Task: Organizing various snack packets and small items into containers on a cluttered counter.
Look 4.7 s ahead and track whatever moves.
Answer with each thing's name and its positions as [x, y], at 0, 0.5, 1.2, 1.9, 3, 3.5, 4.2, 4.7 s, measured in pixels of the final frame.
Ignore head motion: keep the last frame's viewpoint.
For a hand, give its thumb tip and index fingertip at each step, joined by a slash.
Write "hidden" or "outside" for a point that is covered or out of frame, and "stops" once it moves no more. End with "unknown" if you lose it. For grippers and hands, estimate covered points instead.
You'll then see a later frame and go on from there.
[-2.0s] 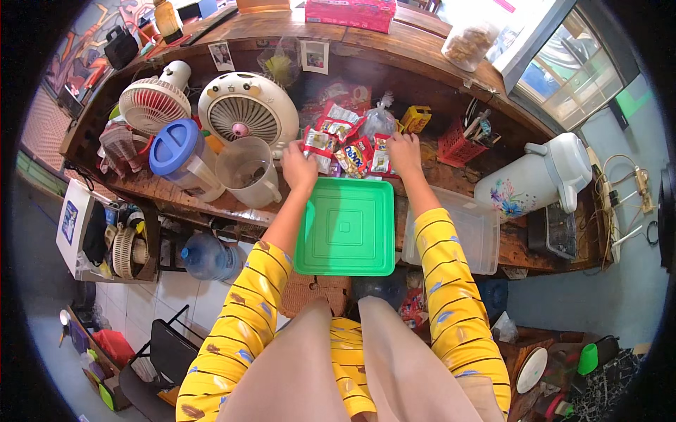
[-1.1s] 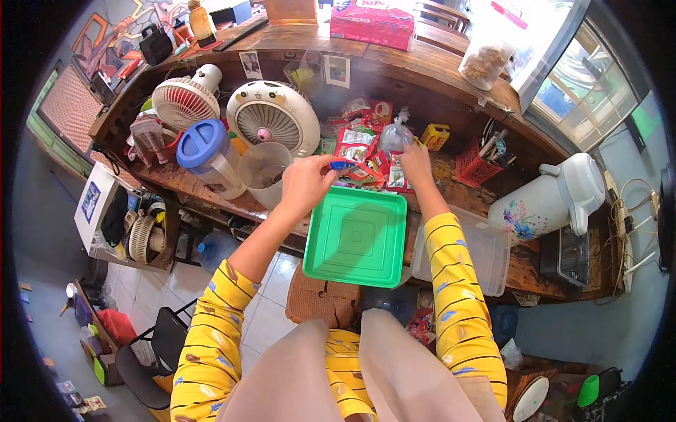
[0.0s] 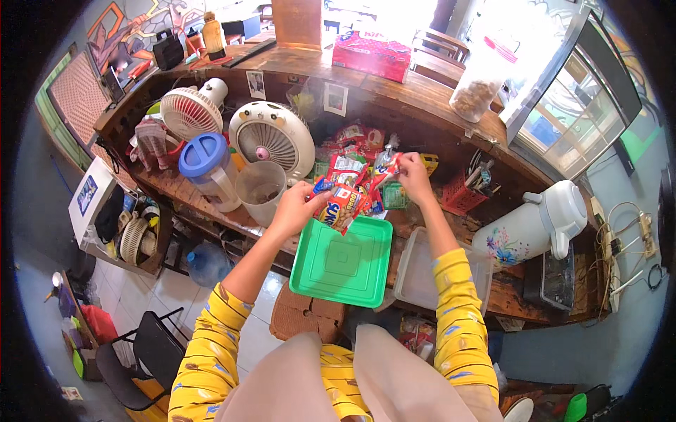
red Sukro snack packet: [340, 207] [348, 230] [338, 221] [326, 224] [331, 218] stops
red Sukro snack packet: [382, 174] [371, 245] [346, 254] [358, 233] [369, 223] stops
red Sukro snack packet: [346, 169] [346, 169] [346, 169] [346, 169] [351, 169] [358, 159] [329, 244] [332, 242]
red Sukro snack packet: hidden [368, 194] [368, 194] [368, 194] [366, 189] [396, 181] [350, 258] [371, 276]
left hand: [328, 194]/[320, 198] [338, 207]/[344, 218] [323, 217]/[320, 208] [320, 223]/[314, 197] [334, 184]/[340, 173] [347, 159]/[346, 152] [322, 215]/[323, 205] [329, 249]/[330, 224]
right hand: [397, 175]/[393, 168] [373, 226]/[372, 213] [358, 239]/[356, 227] [362, 226]/[369, 215] [368, 198]/[368, 180] [402, 184]/[413, 179] [359, 265]/[359, 257] [383, 271]/[388, 258]

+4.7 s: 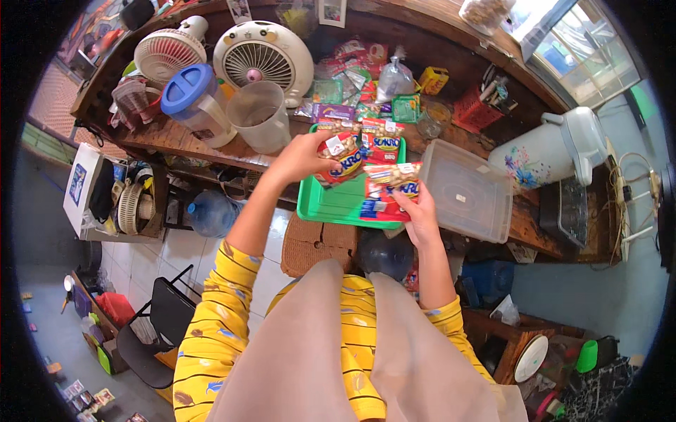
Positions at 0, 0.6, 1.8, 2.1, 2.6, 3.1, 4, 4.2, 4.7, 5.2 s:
red Sukro snack packet: [390, 192] [374, 159] [378, 151] [374, 151] [380, 151] stops
red Sukro snack packet: hidden hidden hidden hidden hidden hidden [456, 83] [541, 267] [417, 237] [348, 225]
red Sukro snack packet: hidden hidden hidden hidden hidden hidden [463, 156] [440, 208] [401, 249] [408, 216]
left hand: [337, 168]/[335, 141] [331, 145]/[343, 118] [352, 145]/[353, 121] [320, 169]/[337, 144] [341, 99]/[337, 83] [338, 77]/[330, 68] [342, 119]/[342, 121] [336, 176]/[337, 178] [326, 174]/[325, 161] [298, 177]/[300, 171]
right hand: [401, 188]/[405, 174] [376, 158]/[392, 149] [370, 168]/[378, 149] [358, 166]/[374, 139] [359, 88]/[370, 70] [343, 65]/[343, 62] [435, 167]/[434, 159] [417, 176]/[396, 178] [348, 211]/[363, 203] [376, 194]/[392, 200]

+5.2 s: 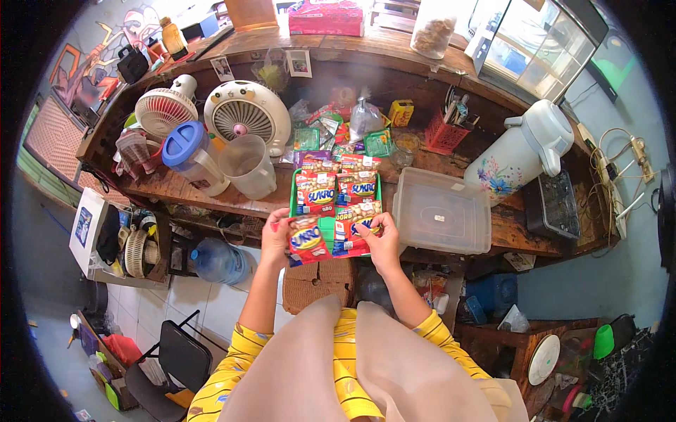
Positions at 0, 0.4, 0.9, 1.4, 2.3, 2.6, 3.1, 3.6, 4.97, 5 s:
green plastic lid: [335, 215] [335, 215] [335, 215] [335, 215] [335, 215] [335, 215] [331, 232] [350, 161] [342, 72] [344, 70]
red Sukro snack packet: [306, 239] [322, 265] [306, 224] [319, 218] [324, 209] [347, 33] stops
red Sukro snack packet: [356, 229] [352, 232] [367, 224] [347, 218] [358, 207] [391, 36] stops
pink tissue pack: [325, 18] [325, 18] [325, 18] [325, 18] [325, 18] [325, 18] [325, 18] [325, 18] [280, 24] [281, 24]
left hand: [286, 216]/[287, 211] [331, 232]/[331, 229] [299, 202]/[297, 203] [311, 210]/[308, 204] [319, 226]/[317, 206] [304, 236]/[286, 218] [279, 270]/[272, 237] [278, 95]/[278, 80] [285, 36]/[260, 23] [285, 35]/[259, 23]
right hand: [356, 225]/[372, 229] [343, 243]/[353, 218] [362, 229]/[376, 221] [341, 224]/[351, 211] [357, 217]/[362, 206] [355, 258]/[360, 244] [379, 285]/[367, 274] [406, 230]/[398, 213] [398, 118]/[387, 101] [398, 113]/[387, 96]

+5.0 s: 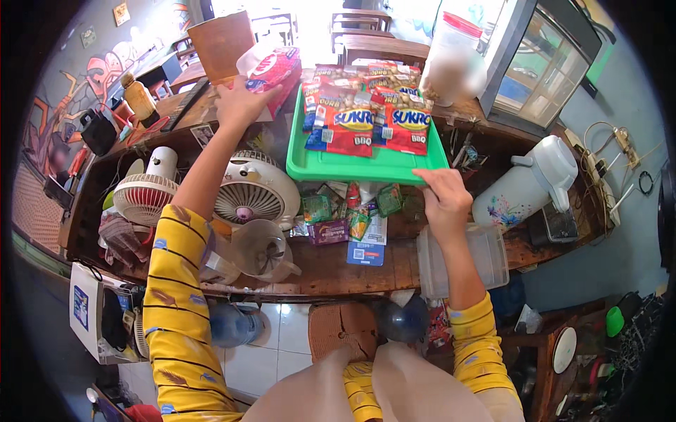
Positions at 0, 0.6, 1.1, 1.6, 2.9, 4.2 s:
green plastic lid: [365, 139] [359, 93] [368, 90] stops
clear plastic container: [463, 260] [463, 260] [463, 260] [466, 258] [308, 378] [282, 357]
brown plastic stool: [342, 329] [342, 329] [342, 329] [342, 329] [347, 329] [310, 347]
left hand: [279, 89]/[242, 74] [282, 106]/[251, 74] [279, 103]/[259, 65] [422, 294]/[413, 275] [327, 413]/[323, 408] [286, 385]/[272, 387]
right hand: [430, 186]/[420, 171] [404, 122]/[397, 108] [419, 123]/[409, 102] [499, 277]/[511, 273] [370, 334]/[380, 319] [325, 342]/[317, 331]

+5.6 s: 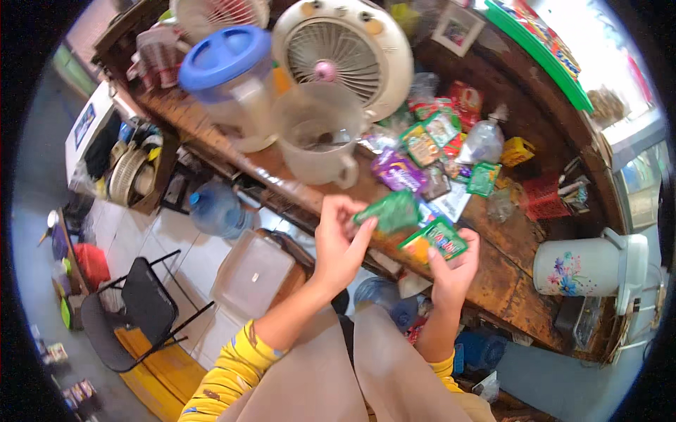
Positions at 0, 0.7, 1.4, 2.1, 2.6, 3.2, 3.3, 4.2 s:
green sachet: [389, 212] [242, 284] [233, 272] stops
green and orange sachet: [435, 242] [262, 285] [239, 273] [236, 272] [240, 271] hidden hidden hidden
green sachet: [484, 178] [484, 178] [484, 178] [484, 178] [484, 178] [484, 178] [484, 178] [504, 157]
left hand: [371, 219]/[360, 201] [241, 287]/[238, 280] [230, 275]/[226, 275] [225, 274]/[221, 272] [226, 276]/[221, 270] [333, 254]/[341, 242] [378, 240]/[388, 228] [471, 175]/[467, 169]
right hand: [431, 246]/[452, 232] [266, 285]/[260, 278] [246, 272]/[244, 270] [238, 265]/[234, 262] [244, 265]/[239, 259] [431, 229]/[436, 218] [466, 210]/[471, 199] [520, 165]/[525, 167]

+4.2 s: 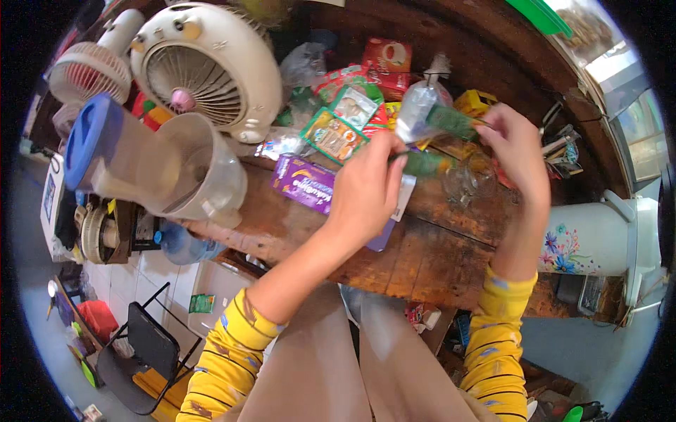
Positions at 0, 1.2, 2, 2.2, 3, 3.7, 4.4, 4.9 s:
green sachet: [454, 121] [217, 296] [204, 301] stops
green and orange sachet: [425, 164] [206, 294] [201, 301] stops
purple KukuBima box: [306, 184] [306, 184] [306, 184] [306, 184] [313, 182] [315, 234] [316, 241] [320, 235]
purple KukuBima sachet: [402, 150] [402, 150] [402, 150] [402, 150] [402, 150] [460, 176] [335, 214] [352, 238]
left hand: [402, 160]/[394, 154] [204, 301]/[204, 296] [203, 302]/[196, 291] [236, 311]/[231, 301] [311, 187]/[275, 159] [321, 245]/[318, 242] [311, 241]/[318, 231] [305, 234]/[316, 220]
right hand: [480, 127]/[488, 129] [224, 294]/[222, 289] [226, 297]/[220, 285] [268, 307]/[264, 298] [439, 173]/[449, 156] [469, 193]/[471, 191] [330, 240]/[333, 233] [346, 243]/[359, 223]

